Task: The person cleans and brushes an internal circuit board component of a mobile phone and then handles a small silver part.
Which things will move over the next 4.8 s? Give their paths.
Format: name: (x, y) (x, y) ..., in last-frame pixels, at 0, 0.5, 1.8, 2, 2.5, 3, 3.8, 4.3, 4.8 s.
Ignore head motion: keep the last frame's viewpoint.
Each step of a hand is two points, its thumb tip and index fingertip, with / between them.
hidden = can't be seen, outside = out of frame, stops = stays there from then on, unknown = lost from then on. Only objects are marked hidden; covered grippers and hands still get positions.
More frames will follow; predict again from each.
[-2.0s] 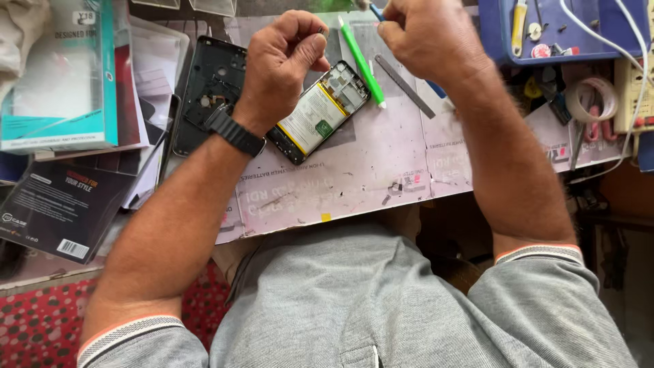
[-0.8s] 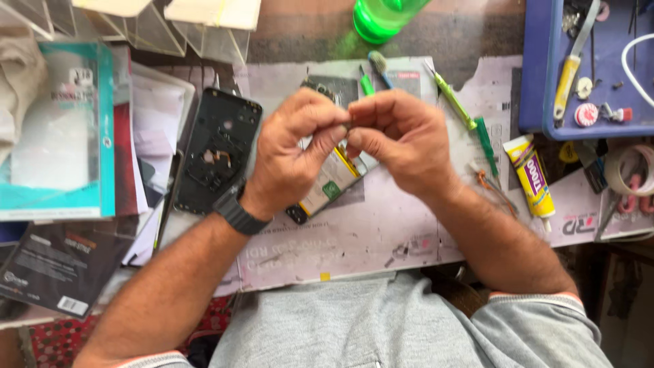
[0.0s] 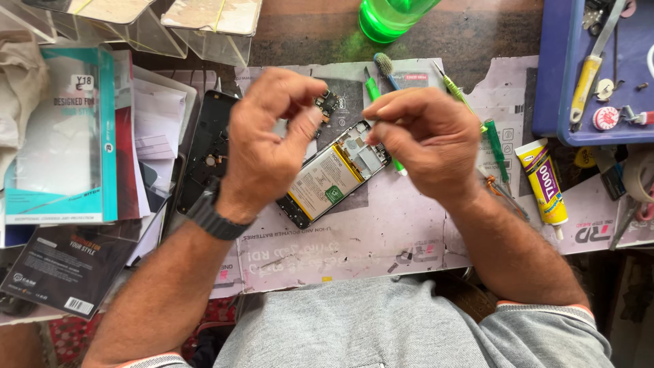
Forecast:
blue toothbrush: (393, 84) (393, 84) (393, 84) (393, 84) (393, 84) (373, 88) (394, 76) (426, 65) (384, 138)
green craft knife: (382, 118) (382, 118) (382, 118) (382, 118) (382, 118) (382, 118) (382, 118) (429, 152) (417, 166)
phone circuit board: (323, 102) (316, 108) (313, 101) (310, 111) stops
small silver and black phone part: (370, 122) (381, 110) hidden hidden (343, 104) stops
left hand: (318, 113)/(320, 93) (323, 126)/(289, 92) (323, 98)/(315, 90) (321, 105)/(316, 101) (317, 111)/(318, 103) stops
right hand: (383, 127)/(384, 115) (390, 112)/(393, 98) (353, 126)/(343, 118) (362, 115)/(349, 106) (412, 110)/(426, 99) (396, 103)/(407, 90) (394, 99)/(405, 78) (413, 127)/(405, 107) (373, 145)/(386, 126)

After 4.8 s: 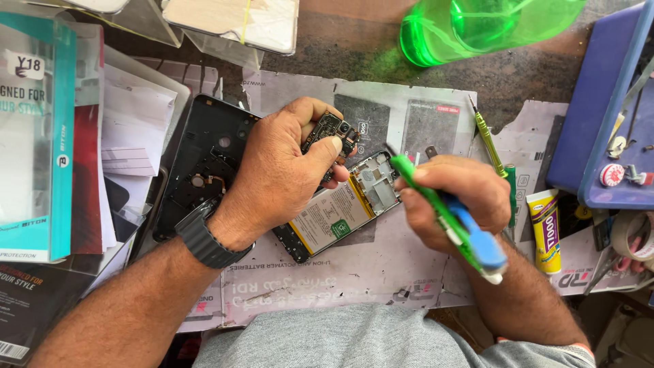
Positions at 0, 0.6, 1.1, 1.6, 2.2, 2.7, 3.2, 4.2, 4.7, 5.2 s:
blue toothbrush: (465, 222) (412, 232) (411, 234) (409, 232) (411, 232) (429, 174) (418, 151) (427, 105) (428, 107) (414, 116)
green craft knife: (446, 215) (402, 213) (400, 214) (399, 212) (405, 214) (431, 167) (426, 204) stops
phone circuit board: (331, 141) (331, 140) (331, 141) (331, 140) (333, 141) (329, 143) (329, 138) (317, 128) stops
left hand: (336, 137)/(342, 124) (336, 138)/(345, 124) (337, 139)/(344, 127) (338, 138)/(345, 127) (337, 139)/(345, 128) (336, 139)/(341, 128) (333, 137)/(341, 126) (319, 118)/(328, 107) (321, 117)/(326, 104) (321, 113)/(325, 109)
right hand: (402, 186)/(423, 172) (369, 191)/(378, 175) (369, 190)/(376, 176) (366, 191)/(373, 174) (372, 192)/(383, 175) (417, 150)/(420, 133) (417, 160)/(409, 132) (397, 108)/(381, 92) (394, 108)/(391, 86) (390, 122)/(369, 107)

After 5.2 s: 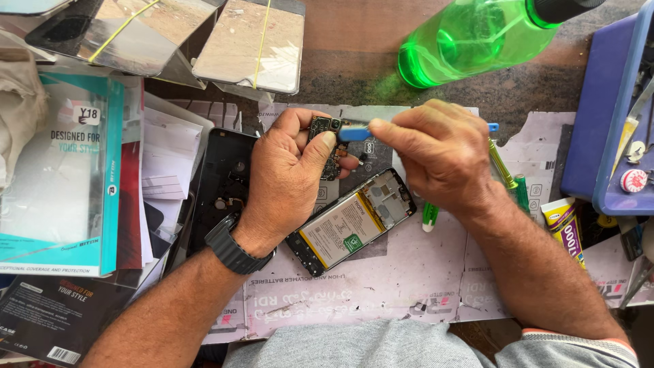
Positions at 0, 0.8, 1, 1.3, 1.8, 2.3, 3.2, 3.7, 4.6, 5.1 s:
blue toothbrush: (414, 130) (415, 127) (410, 128) (416, 126) (427, 124) (416, 130) stops
right hand: (394, 136)/(371, 124) (394, 131)/(372, 121) (390, 132)/(369, 123) (393, 130)/(370, 122) (402, 123)/(383, 117) (394, 133)/(371, 125) (390, 135)/(370, 127) (398, 132)/(376, 124) (393, 138)/(371, 129) (392, 135)/(372, 127)

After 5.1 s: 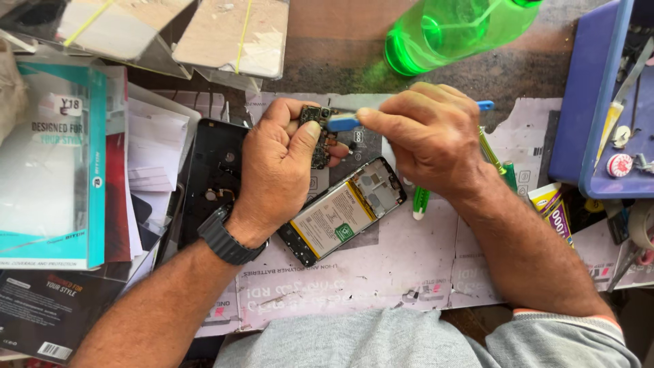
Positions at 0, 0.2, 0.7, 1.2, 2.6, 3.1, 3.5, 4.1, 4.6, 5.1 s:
blue toothbrush: (407, 114) (403, 115) (408, 117) (405, 119) (418, 118) (416, 119) (453, 110) (418, 127) (407, 124) (387, 110)
small silver and black phone part: (353, 146) (353, 146) (353, 146) (353, 146) (353, 146) (353, 146) (353, 146) (353, 146) (353, 146) (358, 159)
left hand: (315, 122)/(324, 120) (316, 121)/(323, 119) (317, 119)/(324, 120) (316, 121)/(323, 121) (323, 113)/(334, 108) (323, 119)/(329, 120) (321, 120)/(330, 117) (323, 126)/(327, 113) (321, 125)/(326, 111) (327, 130)/(331, 115)
right hand: (385, 122)/(364, 113) (382, 121)/(361, 114) (381, 124)/(362, 115) (382, 125)/(360, 116) (393, 123)/(371, 113) (390, 120)/(368, 115) (428, 103)/(422, 93) (399, 124)/(401, 114) (389, 130)/(386, 115) (361, 165)/(363, 154)

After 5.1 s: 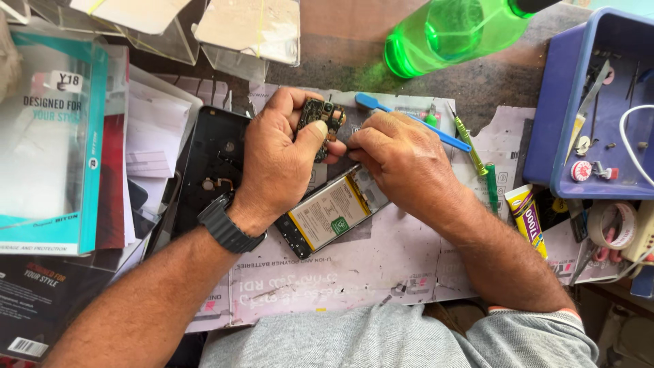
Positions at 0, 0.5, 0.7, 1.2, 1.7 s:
phone circuit board: (321, 127) (331, 130) (332, 134) (333, 138) (333, 141)
small silver and black phone part: (348, 150) (366, 137) (362, 138) (358, 141) (352, 144)
left hand: (321, 120)/(325, 106) (336, 132)/(343, 115) (338, 134)/(345, 118) (340, 139)/(348, 123) (340, 144)/(346, 120)
right hand: (352, 155)/(354, 145) (370, 145)/(374, 131) (368, 144)/(369, 130) (367, 145)/(368, 135) (361, 149)/(359, 137)

